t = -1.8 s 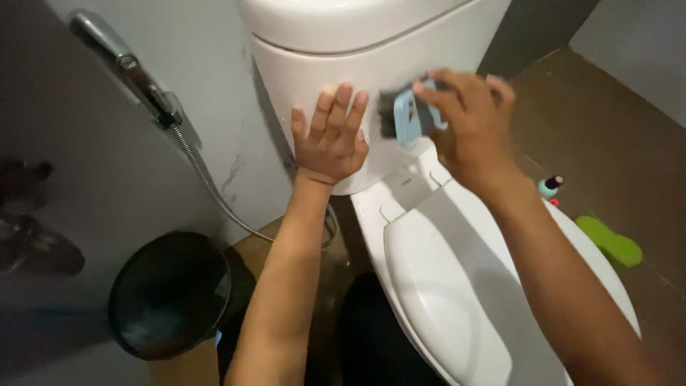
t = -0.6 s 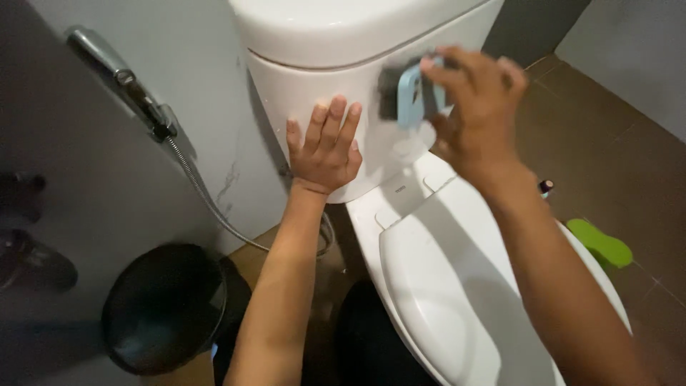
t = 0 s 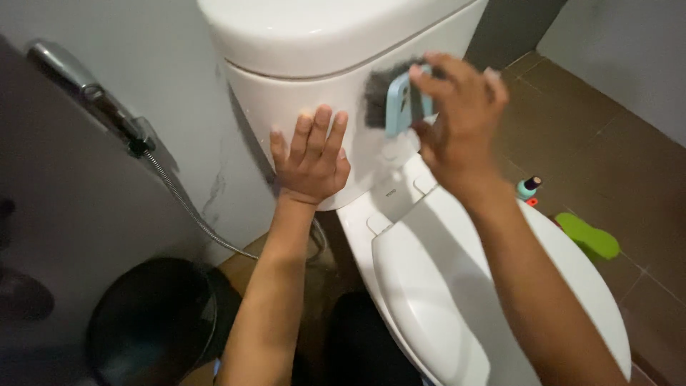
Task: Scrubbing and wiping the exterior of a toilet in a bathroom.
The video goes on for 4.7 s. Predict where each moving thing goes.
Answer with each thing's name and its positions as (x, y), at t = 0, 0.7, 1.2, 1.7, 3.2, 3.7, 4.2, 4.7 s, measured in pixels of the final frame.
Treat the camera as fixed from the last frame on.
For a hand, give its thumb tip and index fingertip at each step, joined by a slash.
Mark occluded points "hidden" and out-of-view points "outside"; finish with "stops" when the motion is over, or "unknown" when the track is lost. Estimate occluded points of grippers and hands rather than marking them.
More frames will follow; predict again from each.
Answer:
light blue scrub brush with grey bristles: (400, 99) (384, 177) (387, 173) (405, 122) (388, 162) (384, 180) (386, 177) (391, 162)
left hand: (338, 147)/(341, 113) (335, 141)/(343, 103) (380, 202)/(388, 164) (386, 154)/(399, 112) (372, 182)/(385, 157) (371, 194)/(382, 174) (373, 187)/(386, 165) (372, 180)/(390, 152)
right hand: (413, 125)/(413, 74) (394, 197)/(392, 164) (390, 191)/(385, 170) (397, 187)/(436, 165) (394, 184)/(416, 154) (392, 182)/(402, 151) stops

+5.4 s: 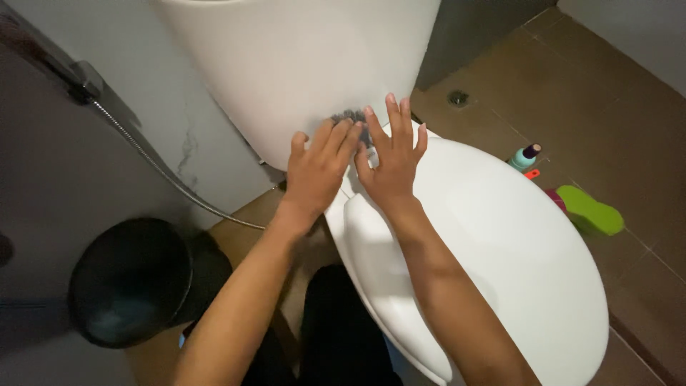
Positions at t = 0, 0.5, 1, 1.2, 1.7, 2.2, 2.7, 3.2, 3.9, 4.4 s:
light blue scrub brush with grey bristles: (354, 131) (353, 131) (356, 109) (352, 146) (347, 136) (353, 111) (350, 121) (344, 131) (354, 121) (362, 117)
left hand: (347, 145)/(355, 120) (341, 150)/(353, 121) (336, 134)/(352, 100) (338, 158)/(348, 134) (331, 154)/(342, 125) (332, 132)/(345, 99) (336, 144)/(345, 117) (315, 148)/(335, 121) (370, 181)/(369, 146) (338, 139)/(356, 111)
right hand: (364, 144)/(368, 108) (365, 146)/(367, 110) (366, 143)/(370, 107) (365, 143)/(370, 107) (364, 145)/(368, 108) (362, 145)/(365, 110) (363, 140)/(368, 104) (358, 147)/(365, 124) (378, 135)/(383, 117) (386, 135)/(379, 119)

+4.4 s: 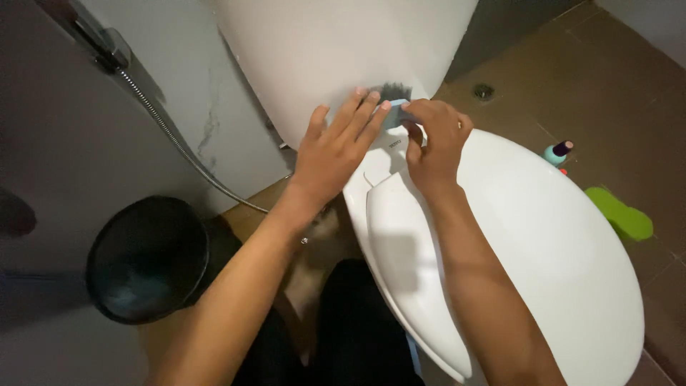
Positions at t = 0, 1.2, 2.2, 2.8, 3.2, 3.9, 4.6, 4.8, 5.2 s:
light blue scrub brush with grey bristles: (388, 108) (399, 105) (411, 70) (399, 92) (399, 93) (384, 128) (368, 112) (358, 106) (353, 27)
left hand: (361, 130)/(383, 101) (376, 124)/(401, 89) (378, 96)/(399, 58) (370, 115)/(391, 80) (370, 118)/(391, 82) (363, 144)/(382, 114) (339, 137)/(352, 109) (325, 129)/(339, 93) (327, 81)/(328, 7)
right hand: (411, 128)/(405, 111) (417, 128)/(432, 94) (390, 141)/(397, 103) (393, 141)/(398, 103) (393, 142)/(400, 103) (397, 142)/(402, 106) (369, 144)/(364, 112) (356, 139)/(357, 104) (360, 67)/(348, 20)

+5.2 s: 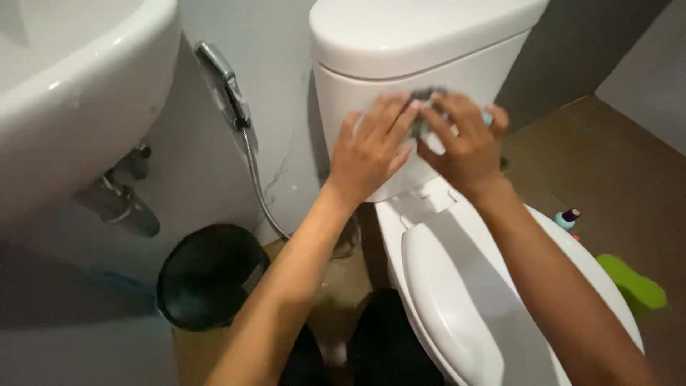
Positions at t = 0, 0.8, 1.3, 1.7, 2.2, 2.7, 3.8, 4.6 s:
light blue scrub brush with grey bristles: (426, 112) (464, 102) (459, 89) (473, 76) (465, 84) (452, 96) (458, 98) (464, 85)
left hand: (403, 142)/(415, 101) (390, 106)/(418, 68) (402, 102)/(422, 84) (398, 110)/(422, 87) stops
right hand: (423, 134)/(424, 108) (464, 127)/(473, 96) (465, 115)/(471, 80) (476, 110)/(481, 75) (464, 112)/(467, 78) (455, 119)/(456, 90) (461, 127)/(462, 97) (476, 115)/(475, 78)

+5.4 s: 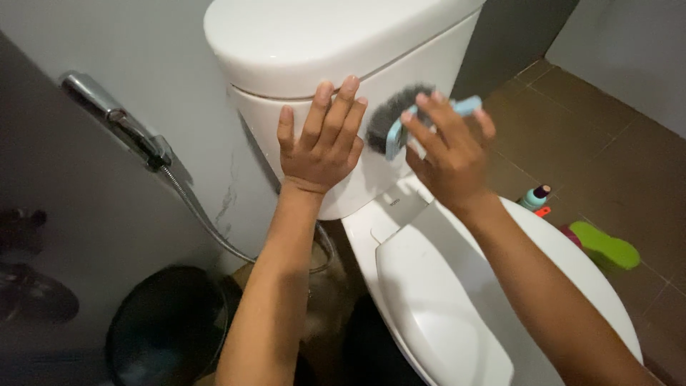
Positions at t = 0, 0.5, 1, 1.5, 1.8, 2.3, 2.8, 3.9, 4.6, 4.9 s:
light blue scrub brush with grey bristles: (404, 120) (408, 122) (406, 117) (409, 116) (415, 90) (416, 87) (414, 80) (399, 159) (404, 156) (373, 178)
left hand: (343, 124)/(360, 94) (346, 120)/(363, 90) (344, 122)/(359, 93) (348, 125)/(364, 96) (347, 123)/(362, 97) (355, 121)/(364, 97) (348, 119)/(359, 93) (350, 115)/(365, 90) (356, 211)/(362, 185) (347, 221)/(351, 194)
right hand: (415, 144)/(406, 119) (417, 143)/(408, 117) (414, 139)/(407, 111) (416, 140)/(409, 112) (423, 117)/(417, 82) (419, 116)/(419, 79) (420, 106)/(418, 68) (403, 180)/(402, 157) (400, 174)/(425, 145) (375, 192)/(385, 168)

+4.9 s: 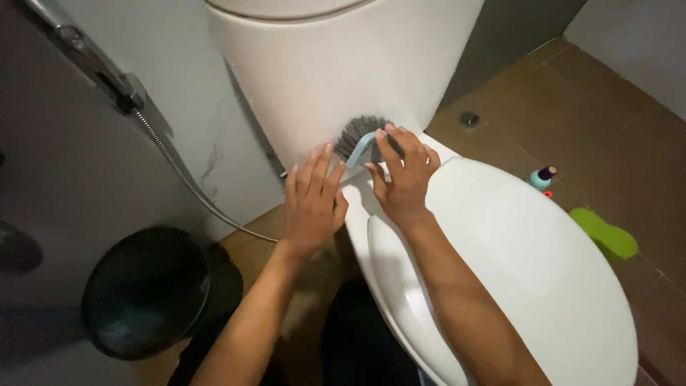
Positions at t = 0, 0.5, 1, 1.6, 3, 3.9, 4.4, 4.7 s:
light blue scrub brush with grey bristles: (367, 144) (351, 151) (334, 164) (328, 173) (330, 184) (315, 182) (312, 180) (313, 187)
left hand: (336, 190)/(341, 160) (321, 197)/(319, 165) (312, 200)/(306, 172) (316, 195)/(316, 168) (322, 201)/(315, 179) (313, 199)/(296, 175) (311, 196)/(290, 169) (314, 204)/(293, 177)
right hand: (368, 161)/(379, 133) (366, 167)/(357, 145) (343, 172)/(335, 158) (330, 191)/(324, 176) (333, 198)/(350, 178) (328, 198)/(335, 183) (326, 199)/(332, 184) (327, 207)/(329, 192)

